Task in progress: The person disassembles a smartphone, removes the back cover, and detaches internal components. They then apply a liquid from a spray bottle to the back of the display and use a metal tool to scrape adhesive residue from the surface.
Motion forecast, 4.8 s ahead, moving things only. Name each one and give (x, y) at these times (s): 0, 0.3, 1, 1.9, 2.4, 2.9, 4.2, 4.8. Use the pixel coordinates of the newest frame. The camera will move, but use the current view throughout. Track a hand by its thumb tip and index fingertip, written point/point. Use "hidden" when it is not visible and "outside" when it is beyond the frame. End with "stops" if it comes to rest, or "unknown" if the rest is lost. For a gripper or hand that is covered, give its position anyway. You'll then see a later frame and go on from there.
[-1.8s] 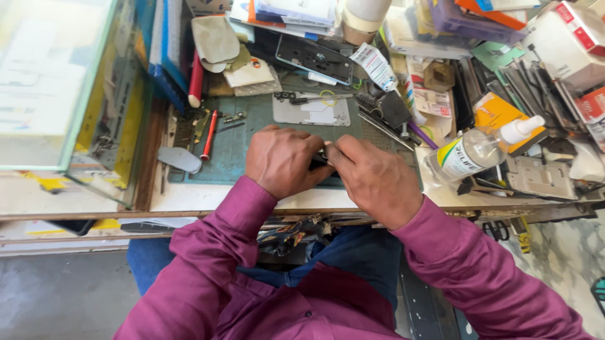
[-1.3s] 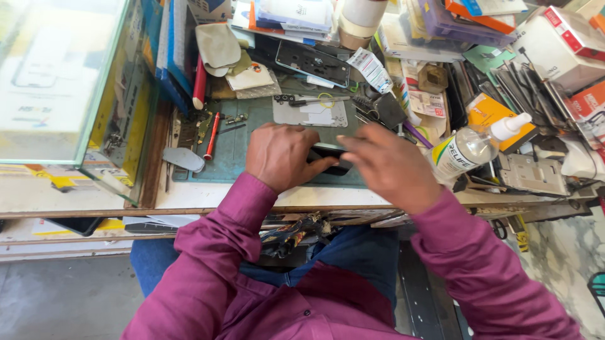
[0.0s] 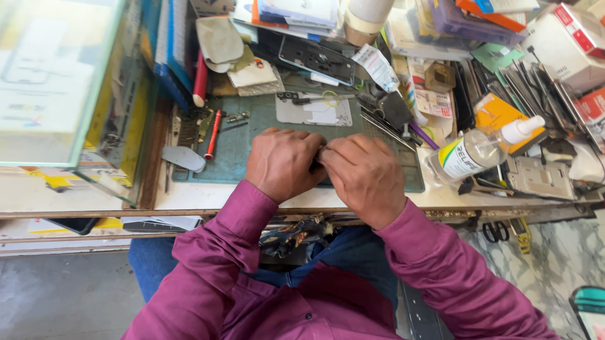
smartphone body with display and blue-labelled battery: (320, 160) (306, 160) (288, 158) (278, 151) (309, 133) (329, 131) (317, 128) (341, 123)
light blue phone mid-frame: hidden (305, 153) (287, 149) (277, 142) (317, 101) (335, 103) (317, 105) (342, 107)
metal pry tool with tape-wrapped handle: hidden hidden hidden hidden (342, 126) (360, 125) hidden hidden
left hand: (325, 165)/(316, 150) (315, 174)/(306, 124) (303, 162)/(297, 149) (296, 160)/(287, 143) (312, 130)/(310, 105) (343, 122)/(324, 114) (329, 125)/(311, 115) (354, 132)/(337, 108)
right hand: (327, 165)/(324, 153) (321, 166)/(318, 155) (300, 165)/(295, 152) (289, 158)/(285, 145) (328, 122)/(334, 111) (345, 114)/(351, 110) (330, 125)/(334, 106) (357, 124)/(358, 104)

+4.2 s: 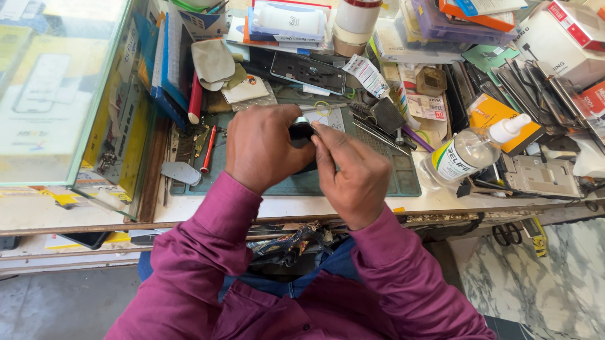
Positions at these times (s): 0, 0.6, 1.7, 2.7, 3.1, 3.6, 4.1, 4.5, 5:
smartphone body with display and blue-labelled battery: (302, 142) (325, 135) (278, 177) (254, 181) (253, 182) (260, 181) (265, 178) (279, 169) (283, 173)
light blue phone mid-frame: (302, 120) (325, 121) (273, 157) (253, 176) (252, 177) (259, 177) (265, 175) (279, 168) (282, 171)
metal pry tool with tape-wrapped handle: hidden hidden (319, 167) (300, 169) (300, 173) (298, 172) (301, 165) (310, 157) (310, 159)
left hand: (315, 138)/(297, 129) (340, 143)/(322, 121) (316, 199)/(240, 137) (270, 206)/(244, 147) (268, 206)/(247, 146) (270, 211)/(250, 145) (274, 208)/(258, 145) (257, 198)/(240, 148) (253, 203)/(243, 140)
right hand: (314, 138)/(316, 120) (339, 136)/(339, 117) (290, 174)/(297, 150) (285, 215)/(270, 170) (283, 216)/(265, 166) (285, 219)/(266, 162) (289, 213)/(273, 160) (302, 197)/(288, 148) (306, 198)/(289, 147)

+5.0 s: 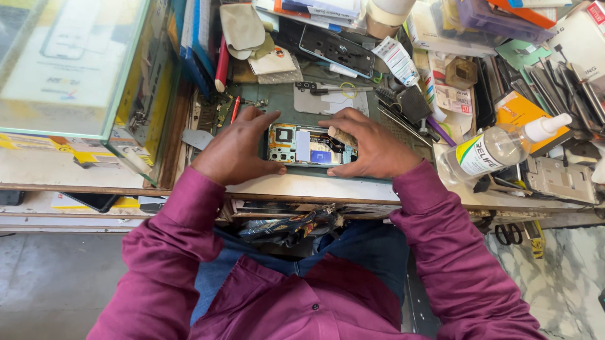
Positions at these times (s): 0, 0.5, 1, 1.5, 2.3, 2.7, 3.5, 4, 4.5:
metal pry tool with tape-wrapped handle: (341, 137) (345, 138) (340, 130) hidden hidden hidden (334, 142) (327, 139) (324, 137)
left hand: (280, 174)/(276, 110) (285, 173)/(282, 119) (291, 168)/(283, 118) (292, 165)/(284, 120) (290, 163)/(282, 119) (288, 161)/(281, 118) (290, 167)/(283, 113) (293, 171)/(282, 117) (290, 170)/(285, 120)
right hand: (332, 175)/(321, 123) (335, 179)/(324, 122) (341, 130)/(330, 123) (314, 150)/(304, 141) (310, 151)/(301, 145) (306, 159)/(300, 151) (317, 164)/(326, 127) (320, 173)/(313, 127) (322, 170)/(310, 128)

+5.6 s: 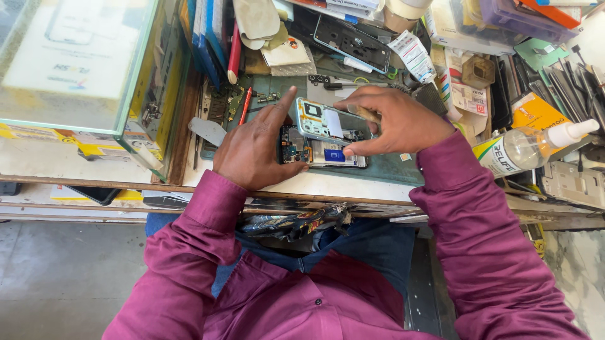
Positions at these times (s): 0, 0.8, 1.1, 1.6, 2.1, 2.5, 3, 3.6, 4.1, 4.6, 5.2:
light blue phone mid-frame: (337, 124) (398, 76) (416, 68) (367, 120) (356, 157) (351, 166) (363, 148) (367, 142) (372, 76) (351, 85) (351, 91)
metal pry tool with tape-wrapped handle: (366, 114) (450, 85) (464, 63) (408, 135) (423, 182) (443, 196) (445, 180) (435, 193) (418, 141) (404, 100) (426, 105)
left hand: (302, 169)/(288, 82) (308, 167)/(300, 108) (308, 165)/(298, 108) (313, 167)/(302, 111) (311, 147)/(323, 142) (302, 147)/(314, 146) (307, 126)/(309, 123) (311, 122)/(316, 124) (290, 136)/(289, 122) (295, 142)/(291, 128) (288, 138)/(287, 128)
right hand: (348, 156)/(334, 107) (414, 114)/(405, 66) (444, 91)/(414, 69) (364, 166)/(382, 100) (365, 205)/(398, 131) (377, 214)/(411, 148) (423, 170)/(392, 160) (434, 156)/(386, 166) (406, 110)/(417, 82) (378, 116)/(391, 74) (391, 111)/(400, 91)

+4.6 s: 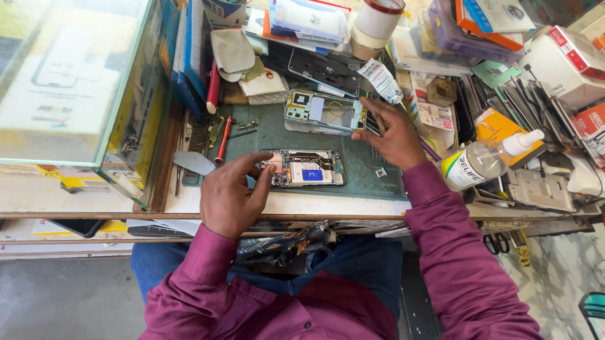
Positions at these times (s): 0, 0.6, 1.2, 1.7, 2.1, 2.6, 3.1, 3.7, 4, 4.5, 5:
metal pry tool with tape-wrapped handle: (372, 123) (391, 126) (344, 162) (389, 178) (405, 164) (411, 156) (399, 160) (399, 160) (398, 166) stops
left hand: (273, 168)/(269, 155) (266, 164)/(265, 156) (265, 165)/(264, 158) (270, 169)/(269, 157) (272, 171)/(271, 158) (275, 173)/(275, 159) (278, 173)/(276, 159) (273, 172)/(272, 160) (267, 170)/(266, 159) (255, 167)/(258, 154) (253, 167)/(256, 154)
right hand: (353, 138)/(361, 99) (364, 133)/(370, 114) (330, 194)/(323, 142) (374, 179)/(372, 164) (401, 173)/(409, 142) (405, 164)/(413, 147) (398, 172)/(395, 160) (389, 175)/(388, 168) (370, 170)/(372, 164) (306, 186)/(308, 165) (289, 175)/(289, 166)

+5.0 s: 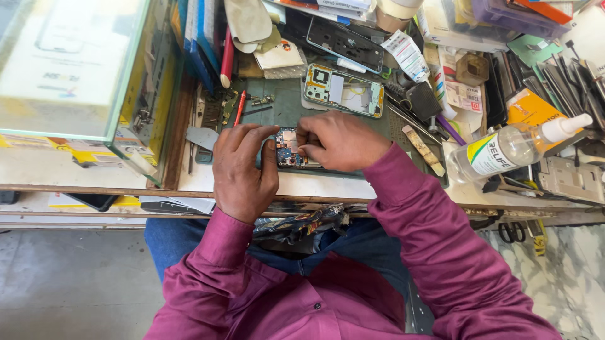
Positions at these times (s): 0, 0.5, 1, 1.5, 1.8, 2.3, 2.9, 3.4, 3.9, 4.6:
left hand: (271, 142)/(275, 128) (270, 142)/(274, 128) (288, 150)/(281, 126) (329, 176)/(313, 119) (337, 175)/(324, 121) (336, 170)/(324, 126) (334, 169)/(325, 132) (343, 175)/(342, 138) stops
right hand: (306, 152)/(306, 143) (302, 150)/(306, 139) (355, 134)/(356, 123) (366, 157)/(369, 146) (360, 148)/(364, 139) (357, 147)/(358, 139) stops

